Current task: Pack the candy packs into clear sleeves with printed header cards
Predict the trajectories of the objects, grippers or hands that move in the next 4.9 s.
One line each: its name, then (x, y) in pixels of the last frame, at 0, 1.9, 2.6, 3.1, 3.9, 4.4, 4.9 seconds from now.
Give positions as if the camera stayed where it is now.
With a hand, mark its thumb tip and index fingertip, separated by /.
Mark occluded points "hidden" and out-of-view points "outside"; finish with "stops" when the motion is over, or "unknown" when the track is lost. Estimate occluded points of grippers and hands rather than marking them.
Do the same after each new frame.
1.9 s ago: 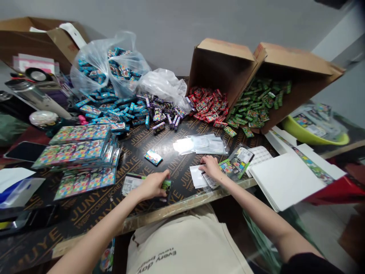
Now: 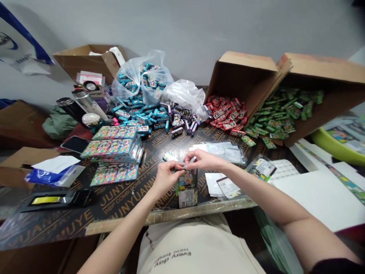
filled clear sleeve with printed card: (187, 187) (110, 173) stops
clear sleeve with green printed card: hidden (273, 129) (208, 145) (172, 158) (176, 197) (182, 189) (190, 175)
left hand: (184, 171)/(184, 172) (162, 170)/(160, 158) (181, 153)/(183, 155) (166, 153)/(179, 145) (189, 185)/(192, 180) (178, 172)/(173, 184) (189, 183)/(188, 173)
right hand: (186, 167)/(189, 167) (299, 125)/(299, 124) (230, 140)/(227, 145) (190, 176)/(191, 177) (190, 188)/(183, 167) (185, 167)/(183, 166) (191, 159)/(191, 155)

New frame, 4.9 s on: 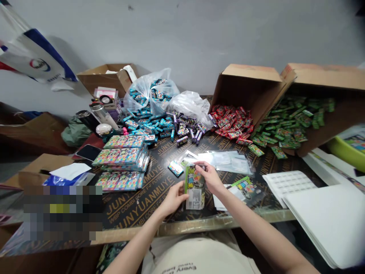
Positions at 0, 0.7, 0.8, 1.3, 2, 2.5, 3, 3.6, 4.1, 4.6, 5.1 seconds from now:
clear sleeve with green printed card: (195, 186) (191, 199) (191, 199) (191, 203) (169, 191) (169, 191) (172, 190) (169, 187) (168, 190) (169, 192) (170, 189)
blue candy pack: (176, 168) (176, 168) (176, 168) (176, 168) (175, 167) (188, 184) (200, 187) hidden hidden hidden hidden
purple candy pack: hidden hidden hidden hidden hidden hidden hidden hidden (200, 141) (191, 170) (198, 180)
left hand: (194, 195)/(193, 184) (188, 187)/(188, 183) (187, 185)/(186, 183) (190, 196)/(192, 192) (144, 198)/(139, 192) (186, 186)/(185, 181) (185, 201)/(187, 175) (183, 194)/(179, 168) (182, 191)/(180, 172) (193, 174)/(194, 177) (182, 199)/(181, 171)
right hand: (195, 169)/(196, 165) (198, 180)/(195, 177) (198, 182)/(194, 178) (204, 193)/(198, 189) (180, 174)/(174, 158) (189, 198)/(185, 169) (201, 198)/(196, 175) (194, 165)/(193, 152) (203, 140)/(202, 135) (195, 183)/(196, 155) (201, 191)/(198, 169)

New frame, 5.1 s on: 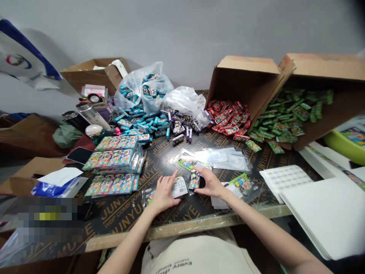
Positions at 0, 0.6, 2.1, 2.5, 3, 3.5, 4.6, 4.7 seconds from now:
clear sleeve with green printed card: (165, 191) (173, 188) (166, 194) (173, 188) (173, 191) (172, 194) (178, 185) (184, 187)
green candy pack: (253, 146) (253, 146) (253, 146) (253, 146) (253, 144) (194, 174) hidden hidden
left hand: (178, 200)/(177, 172) (181, 194)/(179, 170) (177, 205)/(177, 177) (181, 198)/(177, 170) (179, 197)/(181, 175) (193, 172)/(196, 174) (183, 187)/(174, 167) (183, 180)/(178, 169)
right hand: (197, 192)/(195, 169) (216, 150)/(220, 139) (197, 193)/(196, 169) (194, 201)/(194, 168) (252, 146)/(261, 138) (207, 174)/(197, 177) (198, 173)/(204, 157) (199, 164)/(199, 158)

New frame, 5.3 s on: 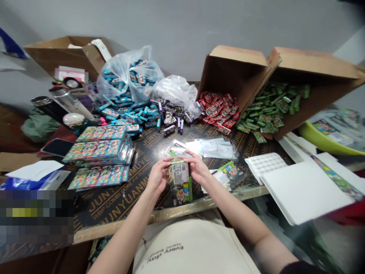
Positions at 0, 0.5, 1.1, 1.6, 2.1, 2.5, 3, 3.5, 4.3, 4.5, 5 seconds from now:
clear sleeve with green printed card: (181, 183) (184, 182) (187, 183) (187, 183) (187, 183) (187, 180) (181, 185) (178, 185) (169, 175) (168, 177) (175, 177)
left hand: (172, 164)/(173, 161) (176, 165)/(174, 163) (179, 168)/(182, 168) (178, 168)/(181, 168) (180, 168)/(179, 170) (179, 168)/(178, 169) (175, 168)/(177, 170) (177, 171)/(174, 172) (171, 184)/(179, 167) (173, 192)/(182, 177) (179, 164)/(179, 154)
right hand: (184, 161)/(187, 152) (185, 162)/(184, 160) (189, 166)/(186, 165) (223, 173)/(228, 170) (216, 169)/(216, 168) (216, 170)/(216, 172) (195, 158)/(198, 152) (177, 166)/(176, 155) (225, 163)/(224, 162) (222, 170)/(222, 169) (225, 172)/(222, 175)

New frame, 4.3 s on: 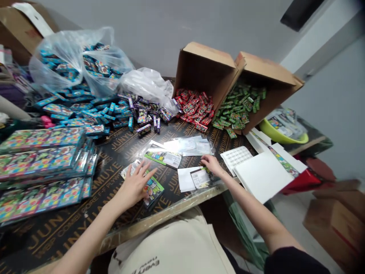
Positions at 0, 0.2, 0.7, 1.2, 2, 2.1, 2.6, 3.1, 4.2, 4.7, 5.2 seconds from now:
clear sleeve with green printed card: (144, 183) (143, 184) (147, 186) (153, 185) (158, 188) (159, 190) (158, 191) (157, 193) (110, 189) (32, 203) (36, 200)
small white sticker sheet: (187, 180) (187, 180) (187, 180) (187, 180) (187, 180) (187, 180) (187, 180) (180, 171) (185, 166) (190, 160) (167, 188)
left hand: (148, 191)/(156, 170) (150, 199)/(160, 181) (155, 169)/(154, 157) (148, 170)/(147, 161) (156, 170)/(156, 169) (156, 171)/(158, 171) (157, 172)/(163, 167) (154, 175)/(154, 176) (108, 199)/(103, 187) (89, 200)/(81, 186) (165, 188)/(165, 166)
right hand: (203, 160)/(202, 160) (201, 168)/(201, 166) (203, 169)/(201, 172) (202, 168)/(200, 169) (204, 170)/(201, 171) (205, 168)/(200, 167) (204, 168)/(202, 170) (164, 161)/(167, 162) (182, 151)/(183, 147) (195, 160)/(192, 160) (182, 166)/(177, 159)

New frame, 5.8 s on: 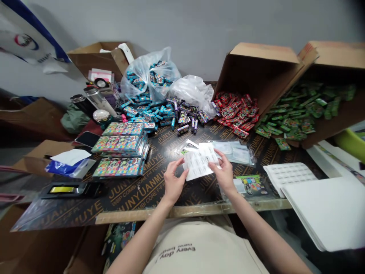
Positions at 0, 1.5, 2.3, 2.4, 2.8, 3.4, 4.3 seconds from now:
clear sleeve with green printed card: (188, 151) (188, 151) (188, 151) (205, 152) (196, 151) (172, 157) (171, 184)
clear sleeve with green printed card: (246, 186) (242, 185) (234, 179) stops
small white sticker sheet: (201, 162) (200, 186) (223, 185) stops
left hand: (188, 170)/(184, 158) (196, 175)/(191, 176) (210, 166)/(210, 162) (204, 159)/(200, 151) (191, 156)/(179, 144) (169, 156)/(184, 156) (177, 168)/(181, 169)
right hand: (210, 163)/(214, 151) (237, 184)/(237, 170) (234, 179)/(234, 164) (230, 176)/(230, 159) (191, 156)/(195, 145) (179, 158)/(188, 141) (183, 164)/(182, 145)

